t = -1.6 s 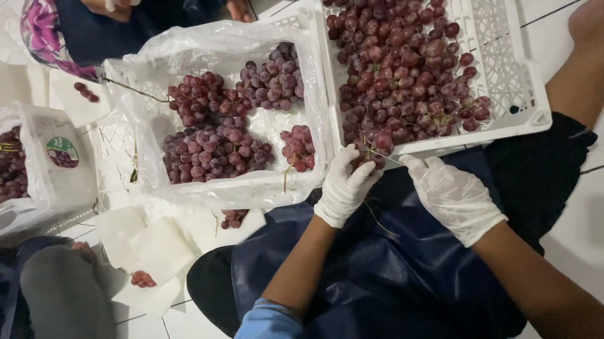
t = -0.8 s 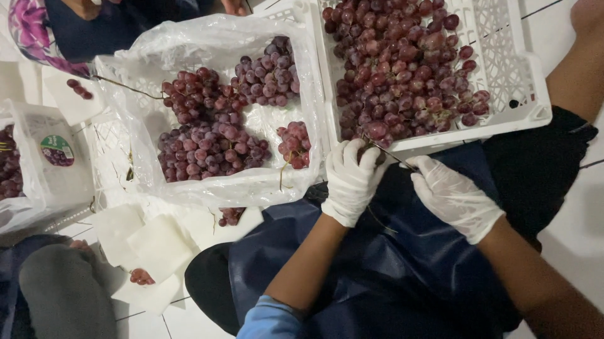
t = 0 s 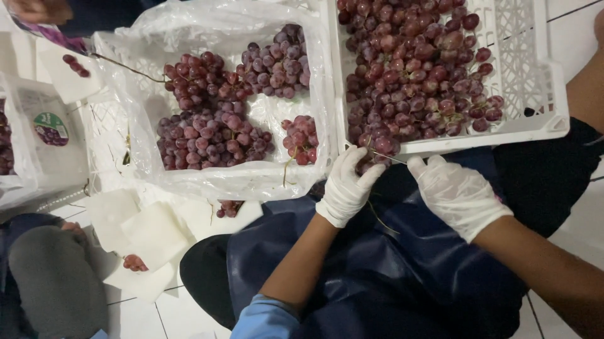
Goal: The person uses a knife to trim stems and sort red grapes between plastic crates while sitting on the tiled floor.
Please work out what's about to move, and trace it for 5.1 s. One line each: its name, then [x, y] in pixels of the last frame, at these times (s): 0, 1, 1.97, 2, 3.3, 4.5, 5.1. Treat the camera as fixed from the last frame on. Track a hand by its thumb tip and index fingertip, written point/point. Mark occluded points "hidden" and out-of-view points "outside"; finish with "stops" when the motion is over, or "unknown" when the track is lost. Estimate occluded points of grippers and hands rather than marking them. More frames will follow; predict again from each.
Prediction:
knife with pink handle: [398, 161] [394, 161] [403, 167] [402, 165] [401, 155] [377, 168] [493, 88]
left hand: [378, 162]/[377, 159] [378, 159]/[383, 158] [375, 158]/[372, 153] [374, 157]/[372, 153] [373, 143]/[369, 133] [365, 96]/[367, 96] [403, 92]/[405, 58]
right hand: [422, 175]/[420, 166] [388, 157]/[408, 169] [413, 181]/[416, 163] [416, 184]/[420, 166] [381, 166]/[398, 131] [376, 174]/[378, 168] [468, 104]/[468, 95]

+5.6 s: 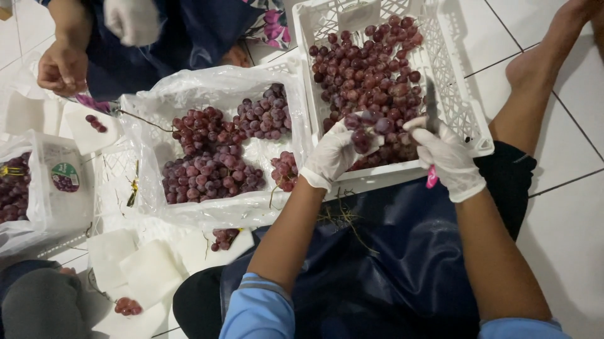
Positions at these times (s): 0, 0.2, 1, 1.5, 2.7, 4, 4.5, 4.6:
knife with pink handle: [432, 124] [423, 112] [421, 111] [432, 125] [393, 168] [366, 208] [423, 207] [424, 207]
small purple grape cluster: [368, 129] [380, 128] [394, 126] [404, 142] hidden hidden hidden hidden
sprig of pale red grapes: hidden hidden hidden hidden hidden [350, 130] [369, 156] [376, 162]
left hand: [364, 137]/[367, 114] [375, 139]/[375, 115] [401, 134]/[392, 111] [402, 142]/[393, 121] [276, 167]/[269, 159] [363, 153]/[361, 129] [378, 186]/[371, 158] [382, 187]/[374, 163]
right hand: [412, 129]/[407, 122] [393, 125]/[400, 105] [394, 128]/[395, 109] [399, 139]/[407, 123] [382, 176]/[375, 158] [368, 214]/[362, 198] [433, 225]/[430, 187] [436, 224]/[434, 185]

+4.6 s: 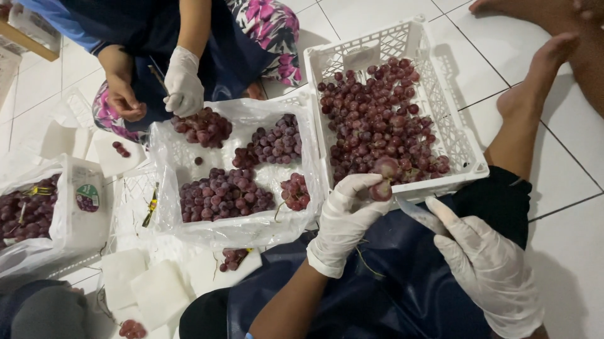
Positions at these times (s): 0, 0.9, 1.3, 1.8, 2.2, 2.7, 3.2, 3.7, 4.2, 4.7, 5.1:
knife with pink handle: [428, 221] [418, 217] [414, 216] [427, 199] [370, 226] [357, 233] [312, 220] [285, 185] [290, 169] [285, 181] [322, 190]
red grape bunch with stem: [294, 192] [294, 192] [294, 192] [294, 192] [294, 192] [285, 193] [283, 199] [280, 196] [277, 200] [270, 209] [275, 208]
sprig of pale red grapes: [383, 179] [393, 186] [390, 187] hidden hidden hidden hidden hidden hidden hidden hidden
left hand: [389, 202]/[381, 180] [393, 199]/[383, 178] [392, 200]/[381, 178] [352, 159]/[336, 130] [286, 198]/[285, 188] [286, 209]/[288, 207] [297, 221]/[292, 214] [288, 186]/[285, 188] [266, 189]/[257, 185] [296, 217]/[278, 210] [295, 225]/[279, 222]
right hand: [440, 238]/[436, 201] [430, 234]/[427, 202] [428, 234]/[423, 202] [434, 217]/[428, 193] [380, 240]/[373, 220] [347, 240]/[344, 218] [318, 229]/[309, 214] [274, 201]/[274, 175] [284, 184]/[287, 174] [279, 196]/[280, 190] [311, 206]/[314, 199]

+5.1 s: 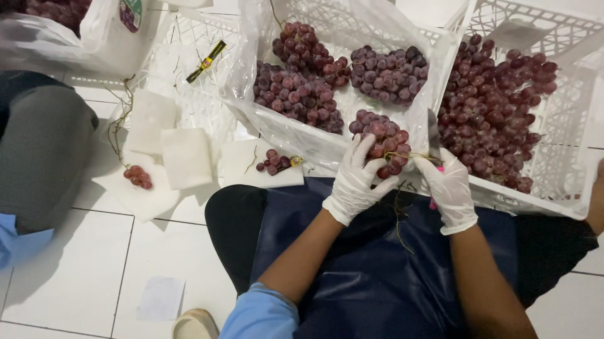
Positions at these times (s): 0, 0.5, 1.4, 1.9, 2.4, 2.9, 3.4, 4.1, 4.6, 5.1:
knife with pink handle: [435, 151] [427, 157] [432, 152] [421, 192] [408, 168] [415, 170] [408, 171] [391, 179] [377, 188] [378, 182]
red grape bunch with stem: [382, 143] [386, 141] [396, 140] [390, 144] [394, 142] [398, 141] [394, 144] [388, 145] [377, 143] [374, 143]
left hand: [396, 170]/[384, 159] [401, 170]/[387, 143] [401, 173]/[394, 142] [395, 163]/[375, 146] [406, 163]/[385, 145] [401, 165]/[384, 143] [394, 167]/[379, 152] [373, 166]/[366, 161] [366, 170]/[360, 162] [370, 177]/[358, 161]
right hand: [413, 160]/[417, 154] [405, 160]/[410, 151] [412, 154]/[415, 147] [428, 210]/[420, 189] [423, 193]/[417, 168] [425, 188]/[428, 183] [417, 173]/[423, 196] [397, 199]/[403, 190] [382, 200]/[381, 180] [391, 201]/[384, 180]

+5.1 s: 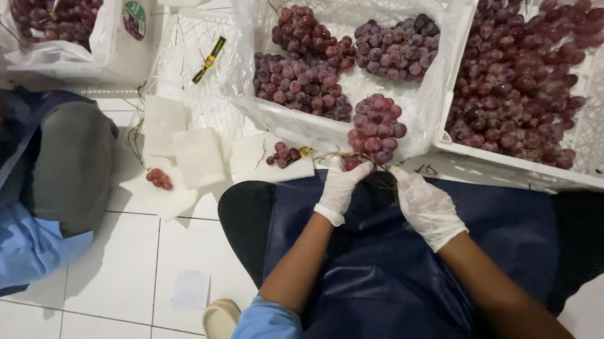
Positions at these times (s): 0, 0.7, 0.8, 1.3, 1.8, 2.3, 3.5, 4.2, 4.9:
knife with pink handle: [387, 169] [375, 159] [378, 165] [415, 168] [572, 113] [528, 137] [511, 173] [462, 140] [479, 152]
red grape bunch with stem: [377, 129] [383, 122] [392, 110] [392, 110] [392, 110] [403, 101] [399, 113] [366, 100] [378, 108]
sprig of red grapes: [353, 163] [360, 161] [358, 162] [399, 179] [538, 122] hidden hidden hidden hidden
left hand: [377, 165]/[364, 149] [377, 158]/[367, 155] [377, 160]/[364, 153] [385, 172]/[398, 149] [374, 116]/[379, 95] [410, 118]/[400, 89] [413, 91]/[397, 81] [331, 87]/[356, 68] [353, 84]/[374, 83]
right hand: [401, 188]/[393, 167] [380, 175]/[388, 169] [381, 175]/[389, 169] [399, 193]/[412, 158] [544, 121]/[546, 112] [513, 144]/[512, 132] [499, 179]/[496, 159] [452, 150]/[447, 140] [472, 162]/[467, 144]

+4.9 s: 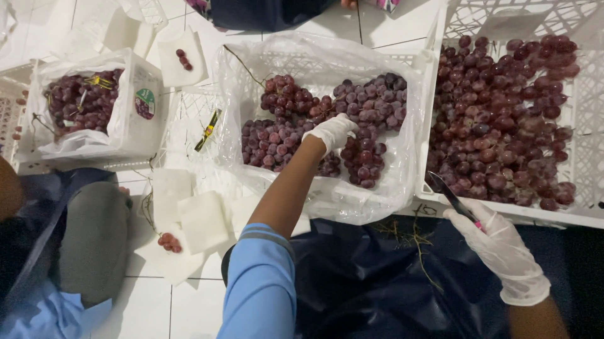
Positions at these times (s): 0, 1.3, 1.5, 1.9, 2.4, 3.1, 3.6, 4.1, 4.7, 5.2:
knife with pink handle: [456, 203] [360, 210] [360, 195] [356, 203] [375, 197] [386, 197] [369, 212] [371, 215] [371, 220] [371, 201]
red grape bunch with stem: [363, 157] [331, 172] [332, 169] [327, 173] [328, 169] [344, 173] [341, 172] [335, 179] [348, 175] [352, 172]
left hand: [336, 138]/[358, 133] [332, 197]/[329, 191] [334, 197]/[330, 189] [319, 199]/[325, 201] [338, 200]/[335, 195] [348, 175]/[348, 180] [342, 198]/[338, 192] [345, 200]/[340, 190] [352, 203]/[353, 208] [360, 191]/[362, 188]
right hand: [449, 215]/[444, 195] [360, 220]/[362, 207] [367, 209]/[367, 194] [372, 222]/[366, 204] [386, 223]/[388, 205] [390, 212]/[395, 199] [383, 230]/[381, 211] [371, 222]/[364, 204] [362, 224]/[376, 182] [375, 207]/[378, 196]

